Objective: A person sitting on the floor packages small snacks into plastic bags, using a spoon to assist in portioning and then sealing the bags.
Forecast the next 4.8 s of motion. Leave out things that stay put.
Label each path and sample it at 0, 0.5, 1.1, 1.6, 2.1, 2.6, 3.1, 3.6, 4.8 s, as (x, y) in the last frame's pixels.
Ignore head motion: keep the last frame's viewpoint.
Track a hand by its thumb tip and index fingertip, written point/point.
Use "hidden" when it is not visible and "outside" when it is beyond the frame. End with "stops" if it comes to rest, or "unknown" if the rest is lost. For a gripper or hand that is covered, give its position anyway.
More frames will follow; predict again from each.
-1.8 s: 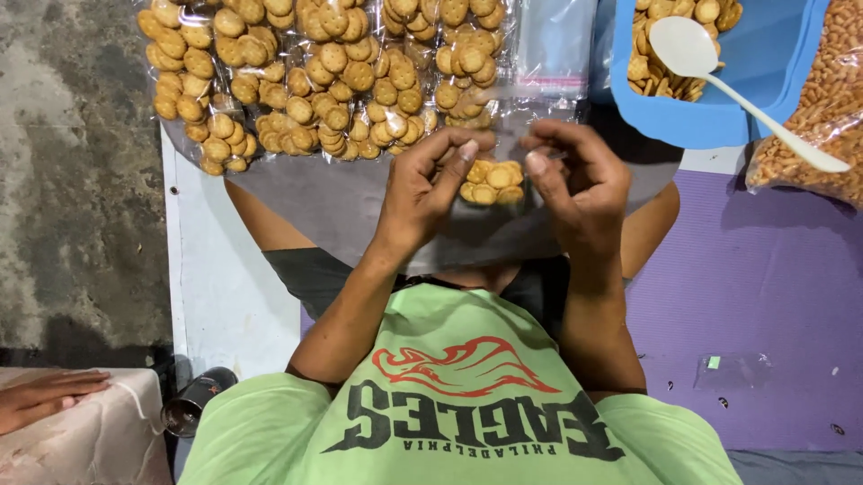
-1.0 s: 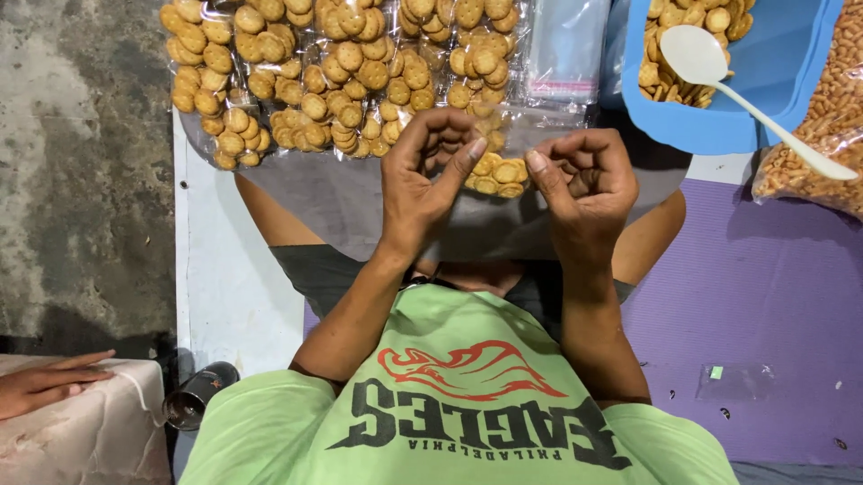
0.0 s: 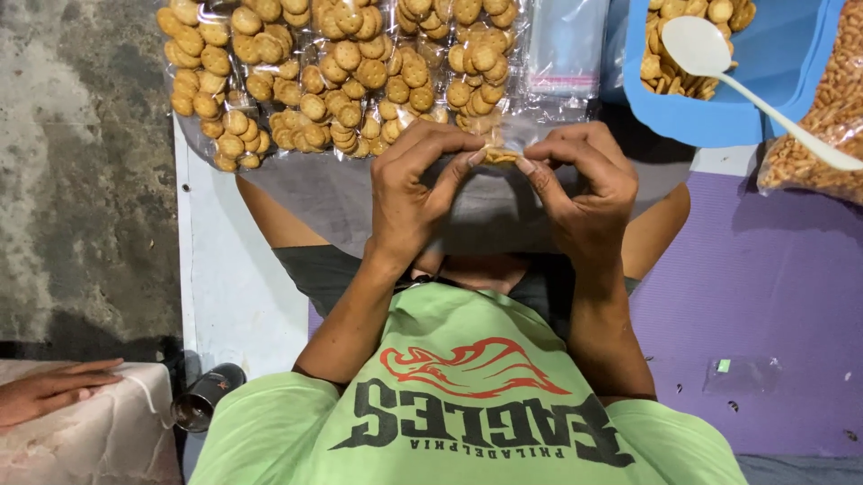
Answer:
small clear bag of crackers: (500, 154) (491, 176) (493, 159) (497, 159) (518, 129) (481, 20) outside outside outside
left hand: (477, 152)/(482, 141) (467, 151)/(463, 129) (477, 177)/(467, 132) (477, 178)/(472, 141) (467, 215)/(473, 184) (460, 231)/(472, 202) (456, 228)/(461, 201) (483, 229)/(498, 208) (496, 250)/(510, 228)
right hand: (520, 155)/(529, 150) (522, 154)/(533, 141) (504, 176)/(531, 125) (503, 180)/(535, 122) (526, 151)/(567, 96) outside outside (554, 148)/(554, 153) (563, 108)/(554, 111)

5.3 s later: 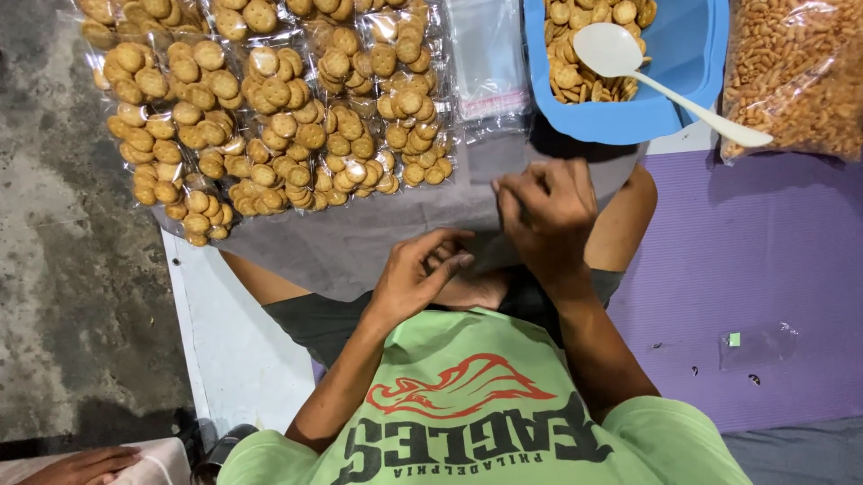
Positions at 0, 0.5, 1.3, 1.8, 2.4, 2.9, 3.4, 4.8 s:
small clear bag of crackers: (496, 159) (476, 241) (443, 241) (463, 238) (467, 232) (458, 231) stops
white plastic spoon: (658, 88) (658, 88) (658, 88) (658, 88) (679, 77) (628, 12) (646, 54) (667, 88)
left hand: (465, 262)/(472, 240) (474, 232)/(476, 221) (387, 187)/(455, 199) (446, 220)/(452, 211) (448, 227)/(449, 226) (441, 229)/(442, 228) stops
right hand: (505, 176)/(507, 190) (495, 209)/(508, 176) (467, 230)/(480, 177) (636, 244)/(607, 176) (720, 96)/(722, 87) (657, 50)/(645, 39) (697, 86)/(686, 75) (742, 101)/(729, 97)

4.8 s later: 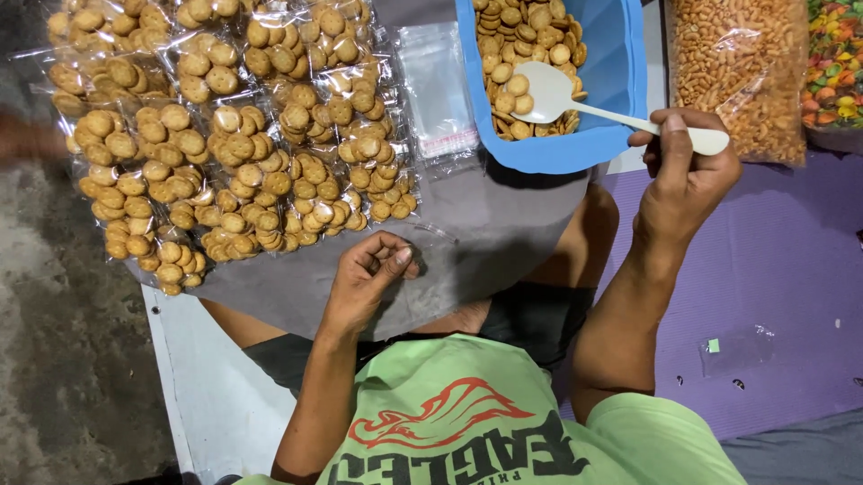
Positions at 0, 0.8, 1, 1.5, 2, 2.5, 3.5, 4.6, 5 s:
small clear bag of crackers: (425, 259) (425, 257) (427, 257) (432, 258) (426, 251) (420, 253) (423, 273) (399, 259) (395, 259)
white plastic spoon: (603, 115) (593, 115) (588, 112) (589, 110) (591, 142) (551, 184) (528, 214) (603, 86) (585, 87)
left hand: (407, 258)/(409, 255) (410, 257)/(408, 255) (411, 258)/(412, 255) (414, 260)/(422, 243) (413, 245)/(418, 230) (412, 249)/(418, 226) (416, 254)/(425, 230) (372, 229)/(395, 214) (372, 234)/(392, 223)
right hand: (672, 122)/(661, 119) (659, 119)/(647, 117) (662, 116)/(651, 115) (666, 115)/(653, 111) (708, 144)/(714, 137) (661, 164)/(647, 160) (625, 182)/(607, 178) (652, 115)/(644, 98) (634, 101)/(624, 91)

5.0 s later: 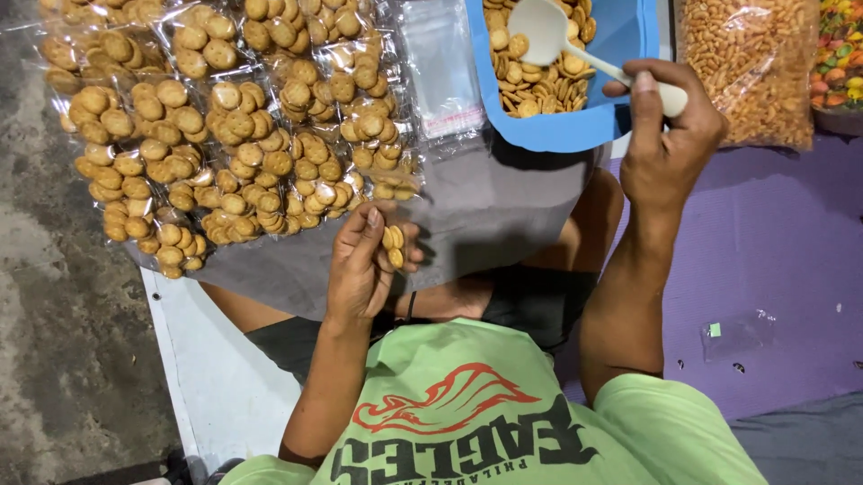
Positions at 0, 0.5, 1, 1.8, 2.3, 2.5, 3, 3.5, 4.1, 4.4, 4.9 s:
small clear bag of crackers: (394, 242) (386, 240) (396, 237) (405, 237) (407, 235) (408, 234) (407, 227) (419, 232) (416, 230) (416, 215) (407, 216)
white plastic spoon: (591, 61) (570, 57) (593, 71) (594, 74) (580, 90) (587, 96) (612, 95) (573, 138) (539, 171) (539, 162) (615, 59)
left hand: (371, 216)/(390, 205) (371, 214)/(386, 204) (384, 222)/(394, 200) (395, 228)/(398, 203) (397, 227)/(401, 201) (398, 229)/(401, 199) (410, 231)/(397, 188) (418, 242)/(413, 191) (415, 240)/(410, 189) (414, 239)/(409, 194) (404, 227)/(399, 198)
right hand: (640, 77)/(630, 66) (623, 76)/(613, 61) (665, 79)/(652, 71) (669, 86)/(657, 76) (654, 101)/(639, 93) (670, 99)/(653, 92) (718, 103)/(711, 100) (685, 131)/(668, 125) (649, 165)/(632, 158) (645, 170)/(635, 159) (680, 97)/(672, 84)

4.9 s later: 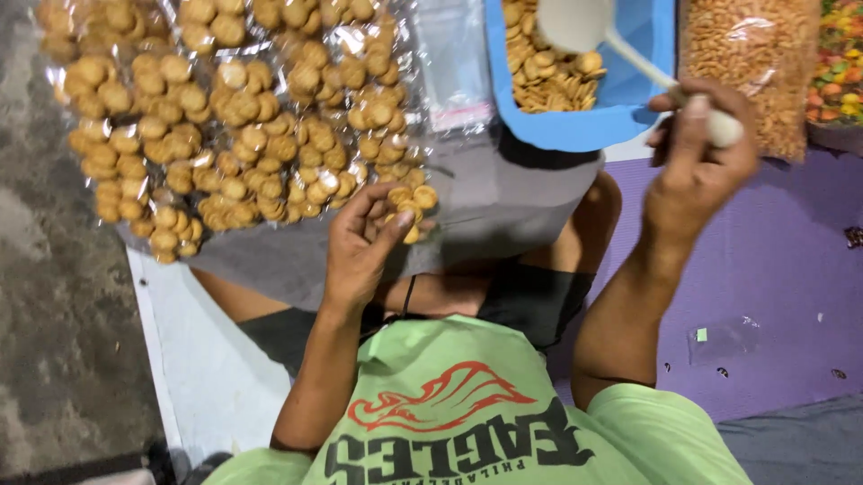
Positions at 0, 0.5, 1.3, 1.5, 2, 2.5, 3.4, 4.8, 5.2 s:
small clear bag of crackers: (411, 209) (410, 213) (407, 209) (406, 209) (409, 211) (412, 212) (413, 214) (427, 224) (430, 234)
white plastic spoon: (631, 57) (610, 84) (650, 65) (641, 74) (618, 72) (609, 62) (613, 75) (587, 134) (577, 148)
left hand: (409, 221)/(404, 190) (408, 223)/(405, 194) (411, 226)/(400, 184) (408, 227)/(399, 185) (410, 229)/(402, 190) (415, 231)/(405, 189) (414, 231)/(408, 192) (428, 244)/(421, 187) (427, 258)/(426, 197)
right hand: (695, 98)/(688, 85) (684, 99)/(667, 93) (718, 86)/(705, 85) (701, 89)/(689, 86) (681, 90)/(665, 88) (657, 82)/(647, 78) (685, 84)/(668, 82) (711, 126)/(698, 124) (694, 129)/(674, 131)

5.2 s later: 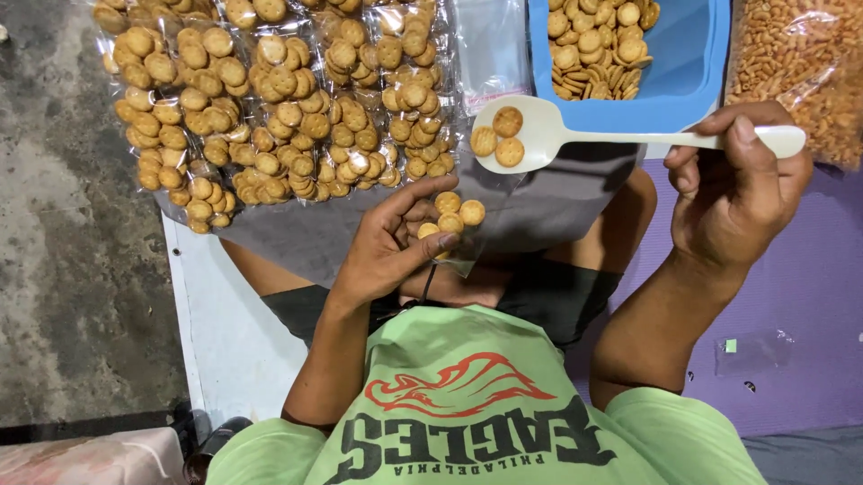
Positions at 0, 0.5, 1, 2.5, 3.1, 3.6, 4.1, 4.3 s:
small clear bag of crackers: (453, 218) (453, 215) (442, 188) (413, 175) (408, 179) (410, 186) (419, 190) (415, 195)
white plastic spoon: (614, 137) (588, 165) (616, 108) (613, 57) stops
left hand: (449, 243)/(452, 181) (448, 242)/(451, 184) (440, 222)/(435, 172) (391, 163)/(415, 142) (411, 168)/(419, 147) (399, 159)/(412, 137) (394, 157)/(406, 150) (394, 157)/(406, 154)
right hand: (743, 123)/(720, 124) (707, 151)/(684, 148) (769, 150)/(746, 135) (432, 175)/(456, 119) (423, 156)/(430, 147) (420, 160)/(425, 160) (441, 152)/(439, 158) (433, 156)/(429, 143)

